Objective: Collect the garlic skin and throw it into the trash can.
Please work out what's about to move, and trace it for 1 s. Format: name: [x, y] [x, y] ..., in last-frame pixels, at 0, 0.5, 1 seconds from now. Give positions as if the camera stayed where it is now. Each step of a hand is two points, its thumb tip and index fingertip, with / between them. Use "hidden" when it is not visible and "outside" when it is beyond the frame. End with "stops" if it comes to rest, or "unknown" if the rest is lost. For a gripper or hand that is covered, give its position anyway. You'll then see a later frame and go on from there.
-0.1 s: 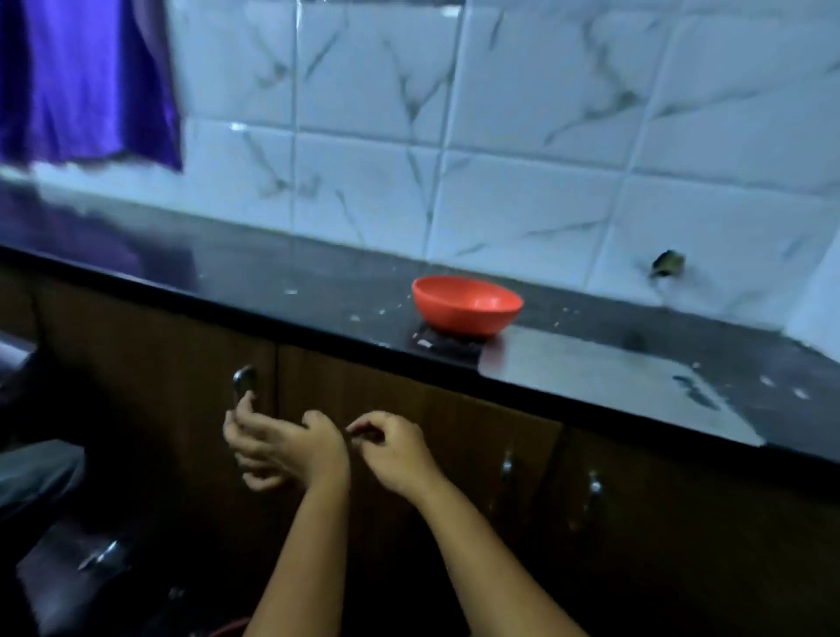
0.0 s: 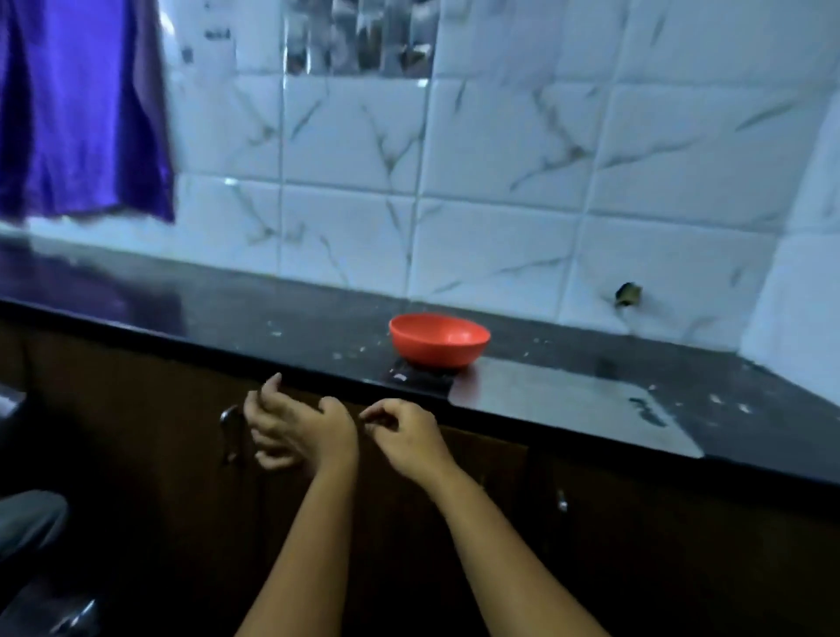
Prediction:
left hand: [325, 408]/[284, 380] [418, 317]/[396, 312] [394, 332]/[386, 317]
right hand: [367, 427]/[355, 419] [509, 370]/[506, 360] [496, 350]/[498, 354]

